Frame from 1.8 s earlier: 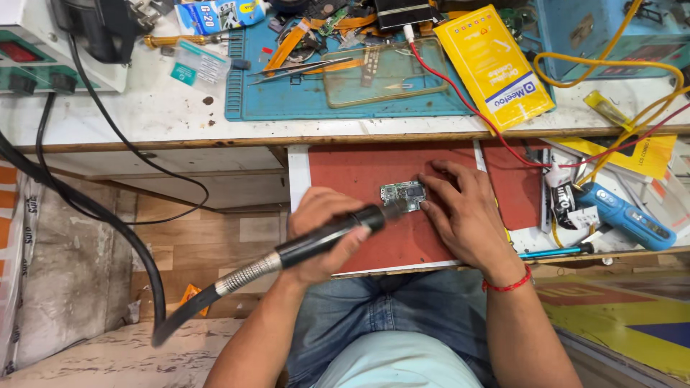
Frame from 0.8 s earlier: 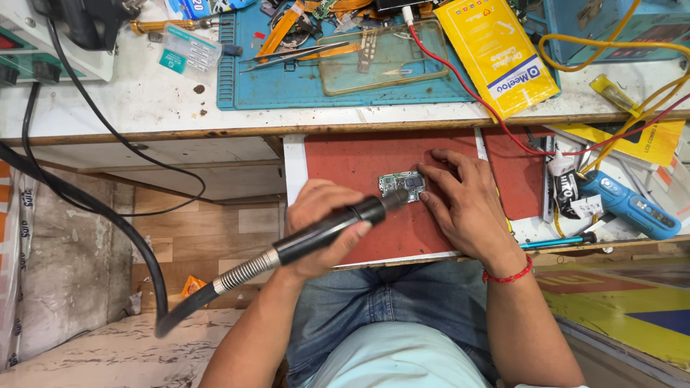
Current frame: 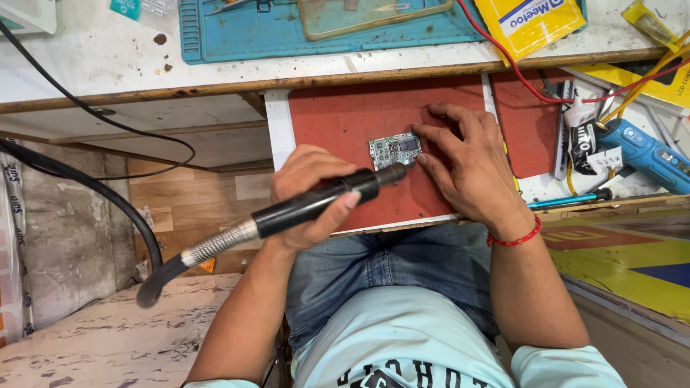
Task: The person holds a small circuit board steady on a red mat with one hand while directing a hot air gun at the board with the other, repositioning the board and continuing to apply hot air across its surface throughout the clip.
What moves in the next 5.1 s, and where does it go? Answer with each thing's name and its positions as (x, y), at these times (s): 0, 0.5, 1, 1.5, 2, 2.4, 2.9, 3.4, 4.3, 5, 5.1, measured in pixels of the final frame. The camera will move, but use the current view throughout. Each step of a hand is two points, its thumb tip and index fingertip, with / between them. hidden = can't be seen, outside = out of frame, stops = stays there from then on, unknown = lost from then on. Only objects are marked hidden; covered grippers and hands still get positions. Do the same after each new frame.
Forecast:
black hot air gun: (302, 208) (299, 206) (277, 195) (287, 196) (295, 202) (279, 186) (283, 187) (291, 192) (265, 202) (278, 209) (263, 193)
small green circuit board: (395, 150) (396, 148) (393, 148) (395, 140) (397, 137) (392, 138) (393, 136) (386, 141) (385, 141) (392, 133) (392, 134)
left hand: (358, 198)/(352, 173) (355, 193)/(348, 172) (330, 172)/(322, 153) (336, 175)/(326, 152) (344, 179)/(334, 153) (330, 169)/(318, 144) (341, 172)/(329, 146) (352, 179)/(336, 150) (321, 177)/(315, 157) (325, 177)/(315, 155) (311, 163)/(302, 142)
right hand: (422, 160)/(416, 128) (422, 157)/(418, 124) (413, 171)/(407, 124) (411, 160)/(409, 119) (427, 148)/(425, 118) (423, 147)/(418, 117) (422, 145)/(419, 113) (419, 149)/(413, 117) (412, 156)/(404, 119) (413, 149)/(412, 115) (413, 149)/(410, 117)

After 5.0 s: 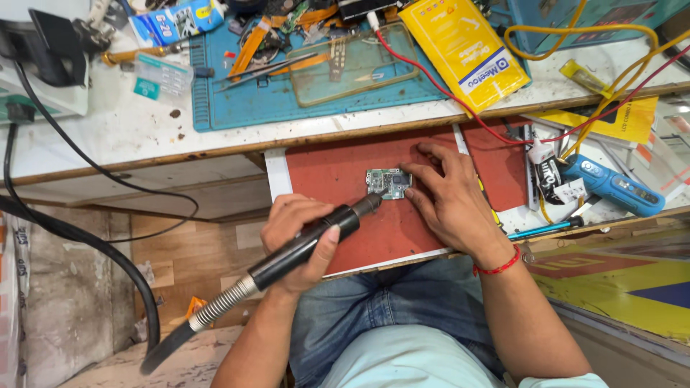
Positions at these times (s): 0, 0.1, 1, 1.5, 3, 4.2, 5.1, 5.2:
black hot air gun: (293, 254) (280, 241) (286, 248) (288, 249) (297, 253) (304, 248) (293, 243) (304, 251)
left hand: (333, 224)/(323, 206) (321, 213)/(312, 195) (332, 226)/(324, 208) (334, 229)/(326, 208) (336, 230)/(328, 210) (346, 231)/(335, 207) stops
right hand: (409, 195)/(405, 166) (409, 195)/(404, 168) (406, 197)/(399, 169) (406, 202)/(396, 175) (478, 184)/(457, 128) (406, 200)/(398, 168) stops

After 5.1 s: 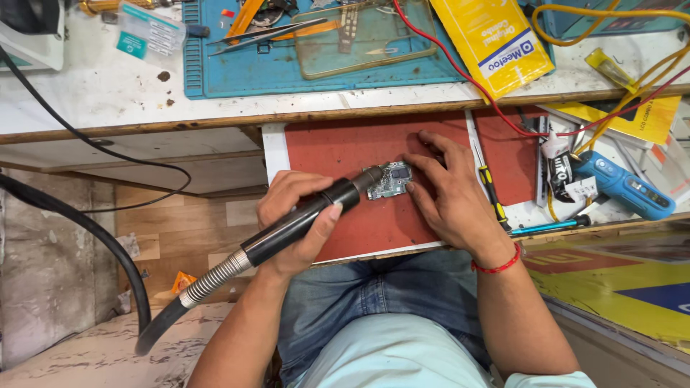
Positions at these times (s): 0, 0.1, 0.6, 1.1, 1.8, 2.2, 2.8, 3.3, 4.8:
black hot air gun: (289, 228) (301, 238) (308, 238) (304, 233) (293, 235) (287, 229) (289, 229) (285, 224) (274, 226)
left hand: (344, 216)/(334, 190) (347, 221)/(337, 194) (354, 217)/(341, 191) (350, 213)/(336, 185) (337, 210)/(328, 190) (338, 209)/(329, 188) (331, 201)/(322, 181) (327, 199)/(319, 180) (318, 200)/(314, 186)

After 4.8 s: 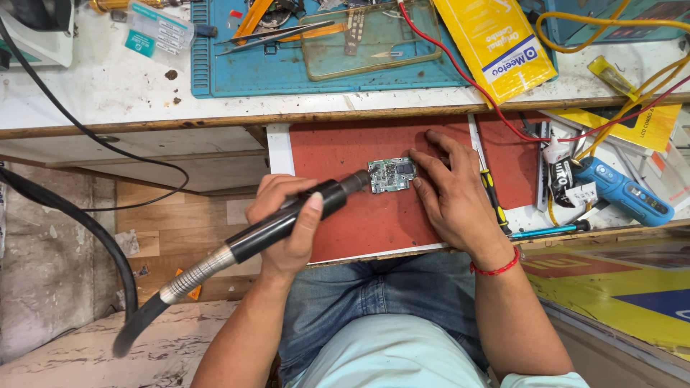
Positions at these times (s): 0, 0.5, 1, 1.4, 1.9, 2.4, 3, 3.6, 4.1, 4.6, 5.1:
black hot air gun: (276, 226) (286, 232) (290, 231) (299, 231) (304, 230) (306, 231) (281, 224) (295, 232) stops
left hand: (320, 201)/(316, 187) (326, 203)/(320, 187) (332, 207)/(326, 189) (346, 212)/(335, 188) (352, 216)/(341, 191) (356, 218)/(343, 191) (325, 200)/(316, 182) (339, 213)/(332, 193) (333, 209)/(325, 190) (337, 211)/(330, 191) (339, 211)/(330, 193)

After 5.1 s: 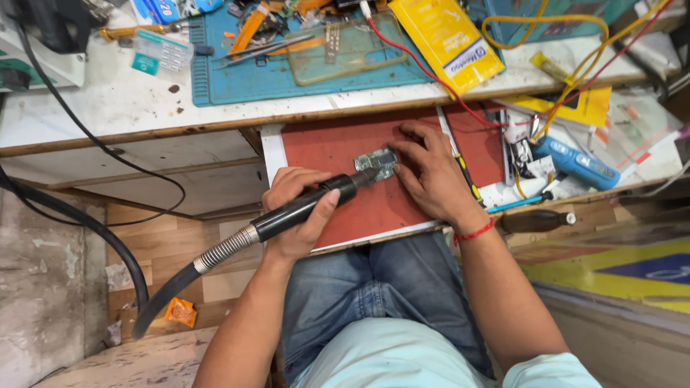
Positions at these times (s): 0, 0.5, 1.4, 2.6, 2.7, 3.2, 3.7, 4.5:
black hot air gun: (293, 212) (286, 209) (291, 215) (273, 228) (278, 226) (296, 241) (289, 235) (289, 233)
left hand: (332, 191)/(323, 177) (325, 185)/(315, 170) (329, 192)/(321, 177) (314, 200)/(304, 181) (322, 206)/(311, 186) (336, 218)/(323, 194) (324, 208)/(311, 187) (328, 206)/(310, 186)

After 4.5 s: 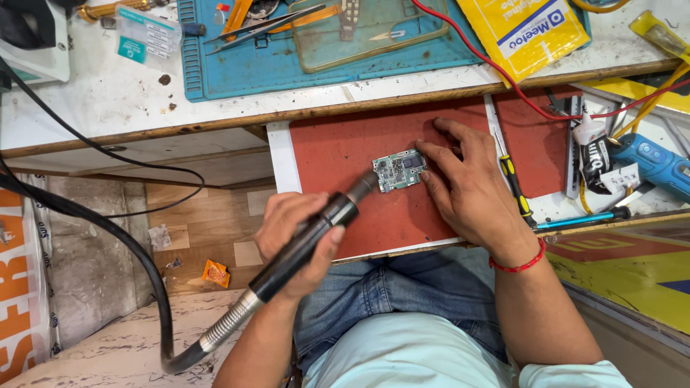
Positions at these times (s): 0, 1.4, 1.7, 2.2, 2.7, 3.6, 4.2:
black hot air gun: (294, 257) (304, 246) (298, 245) (293, 239) (295, 238) (309, 233) (306, 250)
small green circuit board: (400, 169) (400, 167) (392, 181) stops
left hand: (340, 225)/(320, 199) (354, 228)/(339, 197) (347, 218)/(333, 193) (340, 213)/(327, 188) (345, 216)/(331, 192) (353, 211)/(339, 183) (357, 227)/(346, 203)

